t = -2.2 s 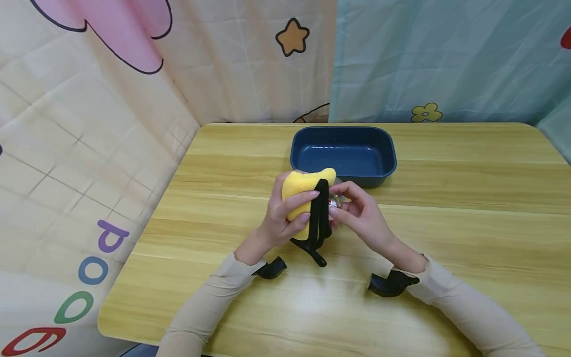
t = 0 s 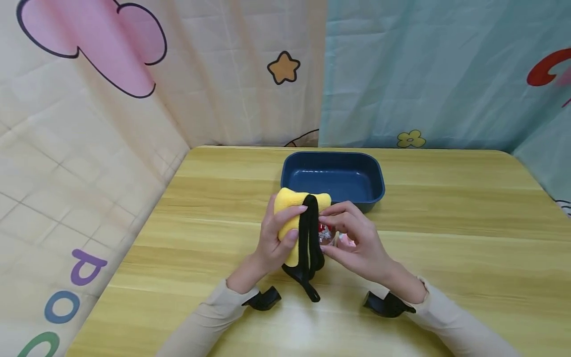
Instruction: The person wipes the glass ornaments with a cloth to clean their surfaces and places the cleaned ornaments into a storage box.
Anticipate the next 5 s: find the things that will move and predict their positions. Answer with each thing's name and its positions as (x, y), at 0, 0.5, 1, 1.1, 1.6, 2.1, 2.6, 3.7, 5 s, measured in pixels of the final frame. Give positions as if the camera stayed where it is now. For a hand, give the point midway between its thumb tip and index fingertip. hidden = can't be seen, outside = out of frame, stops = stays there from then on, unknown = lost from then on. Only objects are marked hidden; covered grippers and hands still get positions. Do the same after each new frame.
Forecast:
left hand: (302, 219) (301, 220) (303, 226) (304, 228) (306, 233) (304, 226) (300, 225) (305, 228) (307, 232)

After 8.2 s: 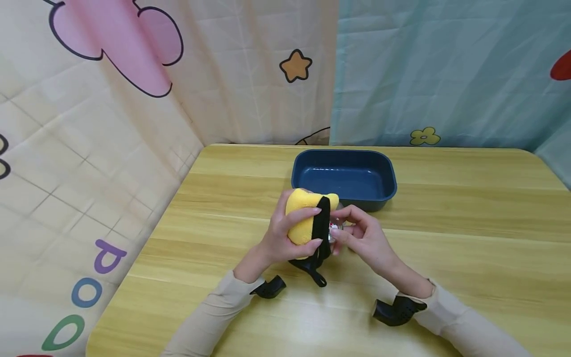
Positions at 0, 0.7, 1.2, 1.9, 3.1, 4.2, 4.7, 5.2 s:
right hand: (329, 226) (330, 231) (328, 233) (328, 239) (332, 233) (331, 232) (331, 235) (329, 236)

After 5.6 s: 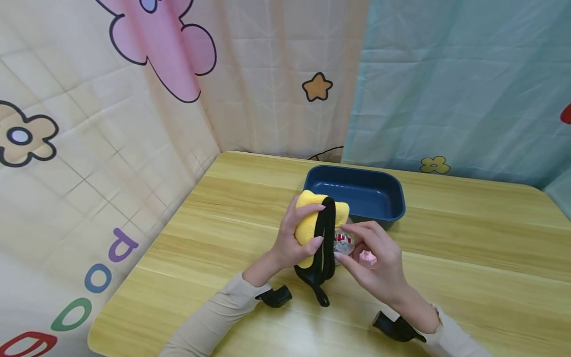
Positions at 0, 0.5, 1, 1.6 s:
yellow cloth with black trim: (318, 234) (320, 233) (318, 231) (310, 222)
small snow globe with white base and red figure: (344, 242) (346, 241) (350, 247) (377, 204)
left hand: (322, 223) (324, 220) (322, 220) (312, 211)
right hand: (338, 243) (340, 243) (347, 244) (378, 201)

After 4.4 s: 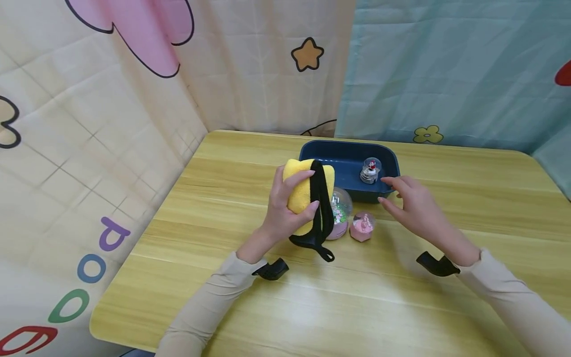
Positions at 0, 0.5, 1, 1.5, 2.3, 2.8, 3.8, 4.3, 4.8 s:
yellow cloth with black trim: (309, 199) (307, 198) (309, 200) (311, 202) (320, 209) (321, 211) (323, 218) (324, 221) (326, 222)
small snow globe with pink base: (361, 227) (361, 227) (361, 227) (362, 226) (366, 219) (355, 214) (349, 217) (348, 224) (351, 227)
left hand: (313, 188) (311, 187) (313, 188) (316, 190) (324, 198) (327, 202) (327, 211) (329, 214) (332, 213)
right hand: (381, 191) (378, 207) (368, 224) (361, 225) (363, 211) (341, 207) (340, 216) (341, 228) (343, 237)

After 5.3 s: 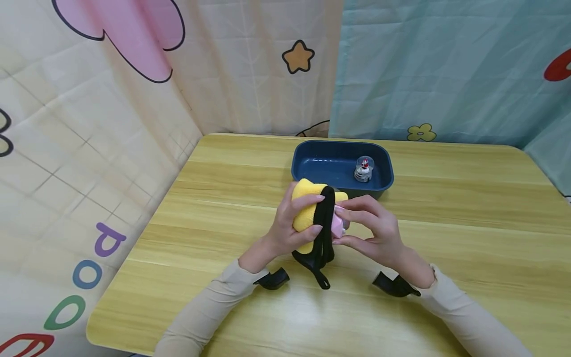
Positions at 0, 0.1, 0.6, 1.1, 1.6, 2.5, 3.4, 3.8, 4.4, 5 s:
left hand: (321, 212) (321, 212) (319, 216) (324, 223) (322, 214) (321, 215) (321, 214) (322, 214) (321, 222) (322, 224)

